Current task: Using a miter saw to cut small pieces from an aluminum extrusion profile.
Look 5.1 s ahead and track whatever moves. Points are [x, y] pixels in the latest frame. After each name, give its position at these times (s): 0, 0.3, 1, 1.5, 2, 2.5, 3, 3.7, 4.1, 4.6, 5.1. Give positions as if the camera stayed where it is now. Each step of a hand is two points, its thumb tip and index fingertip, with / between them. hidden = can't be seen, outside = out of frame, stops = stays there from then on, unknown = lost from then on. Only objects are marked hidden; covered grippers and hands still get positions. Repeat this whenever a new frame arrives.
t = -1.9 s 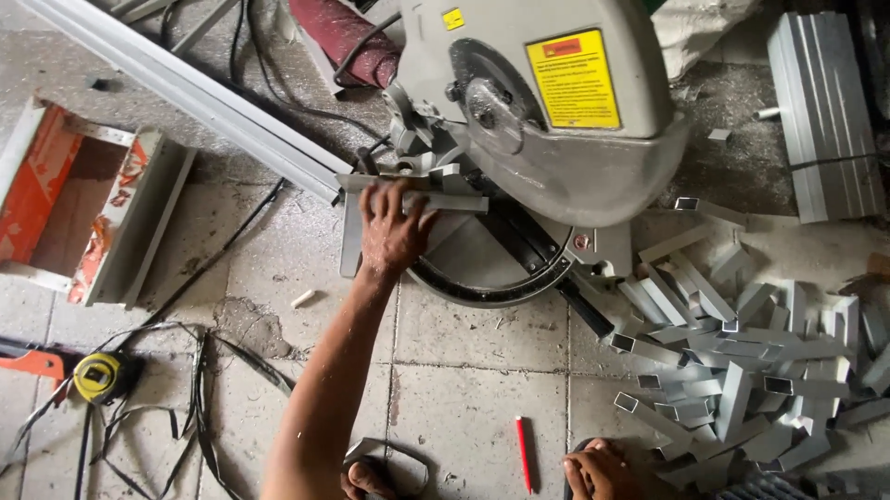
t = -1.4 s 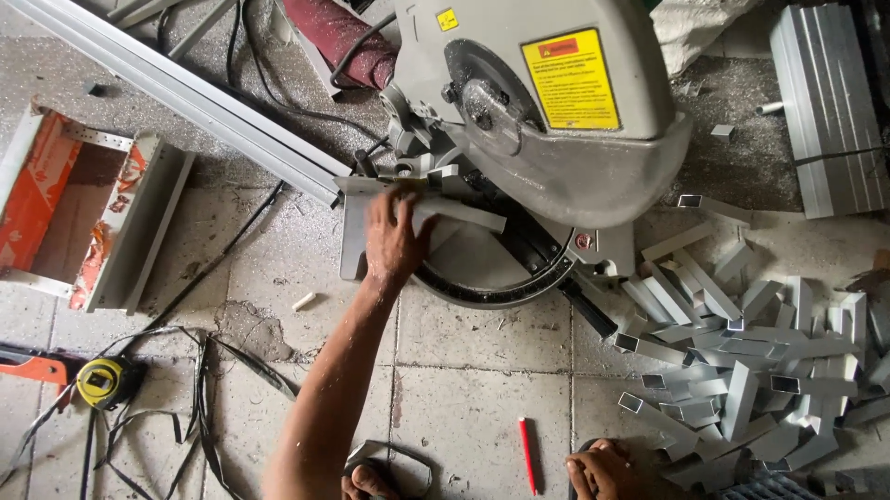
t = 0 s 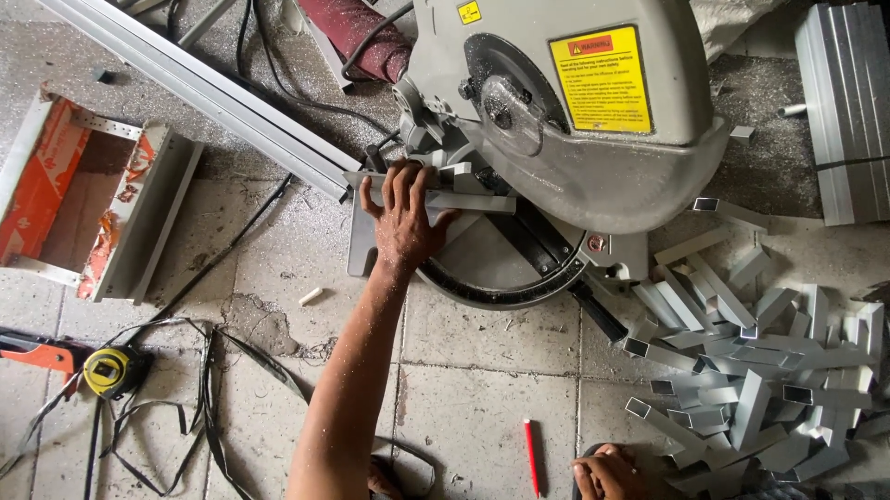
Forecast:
green and gray miter saw head: [563, 90] [563, 90] [563, 90] [563, 90] [563, 90] [562, 100] [569, 160] [572, 169] [568, 172] stops
left hand: [458, 208]/[427, 170] [459, 207]/[427, 170] [447, 214]/[444, 190] [465, 210]/[444, 207] [450, 219]/[447, 200] [448, 216]/[448, 189] [447, 219]/[450, 181] [440, 217]/[450, 193] [442, 221]/[450, 190] [440, 220]/[449, 196] [449, 217]/[450, 197]
right hand: [581, 462]/[573, 467] [582, 461]/[572, 467] [582, 462]/[575, 470] [733, 460]/[711, 455] [606, 444]/[620, 441] [616, 450]/[631, 452] [851, 74]/[787, 90] [823, 119]/[769, 126] [820, 124]/[770, 132] [817, 135]/[765, 139] [809, 148]/[759, 147]

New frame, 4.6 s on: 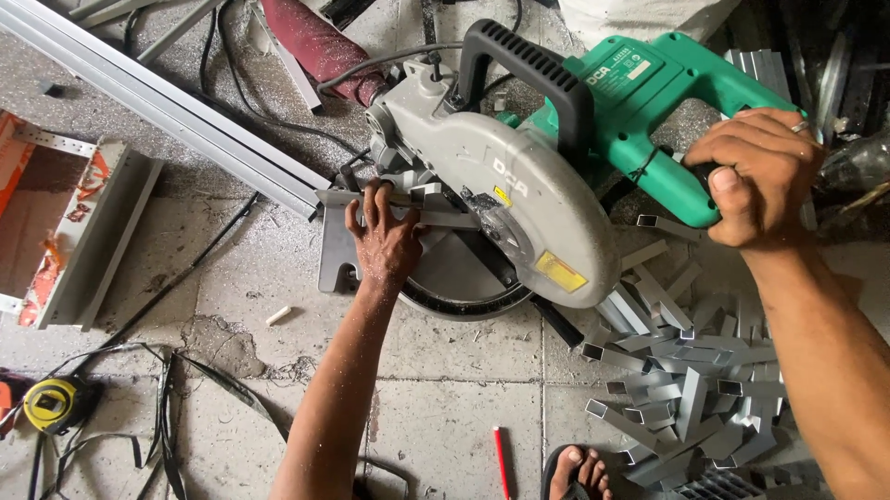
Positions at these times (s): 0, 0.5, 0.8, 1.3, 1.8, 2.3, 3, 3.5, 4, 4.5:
green and gray miter saw head: [528, 194] [528, 197] [525, 199] [526, 201] [526, 204] [525, 206] [528, 203] [529, 192] [517, 144] [507, 106]
left hand: [410, 237]/[419, 214] [419, 235]/[420, 216] [415, 235]/[418, 216] [418, 235]/[418, 220] [417, 234]/[417, 217] [421, 234]/[419, 215] [416, 236]/[420, 210] [419, 232]/[420, 211] [428, 230]/[413, 220] [435, 230]/[416, 219]
right hand: [724, 171]/[689, 171] [720, 181]/[684, 177] [718, 186]/[681, 182] [711, 192]/[681, 190] [707, 201]/[675, 195] [719, 197]/[679, 184] [731, 186]/[683, 179] [741, 155]/[692, 167] unknown

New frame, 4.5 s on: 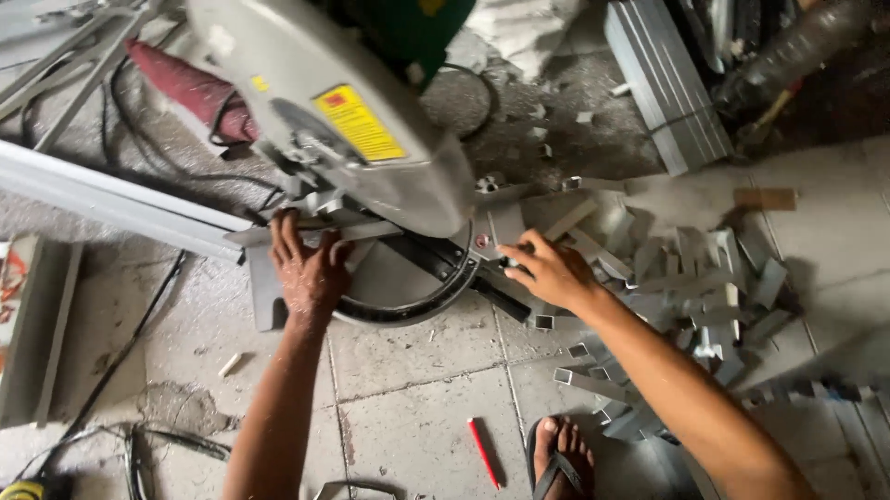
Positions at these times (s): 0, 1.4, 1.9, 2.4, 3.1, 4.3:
short aluminum tube piece: [338, 233] [235, 326] [488, 383] [569, 372] hidden hidden
pile of cut aluminum pieces: [674, 303] [674, 303] [645, 312] [651, 323] [644, 332] [652, 332]
left hand: [355, 247]/[334, 240] [265, 314]/[235, 293] [509, 393]/[504, 374] [592, 366]/[581, 357] [557, 334]/[574, 286] [594, 291]/[586, 268]
right hand: [510, 274]/[500, 255] [616, 223]/[624, 208] [573, 287]/[582, 241] [616, 311]/[613, 270] [705, 320]/[712, 300] [667, 263]/[623, 235]

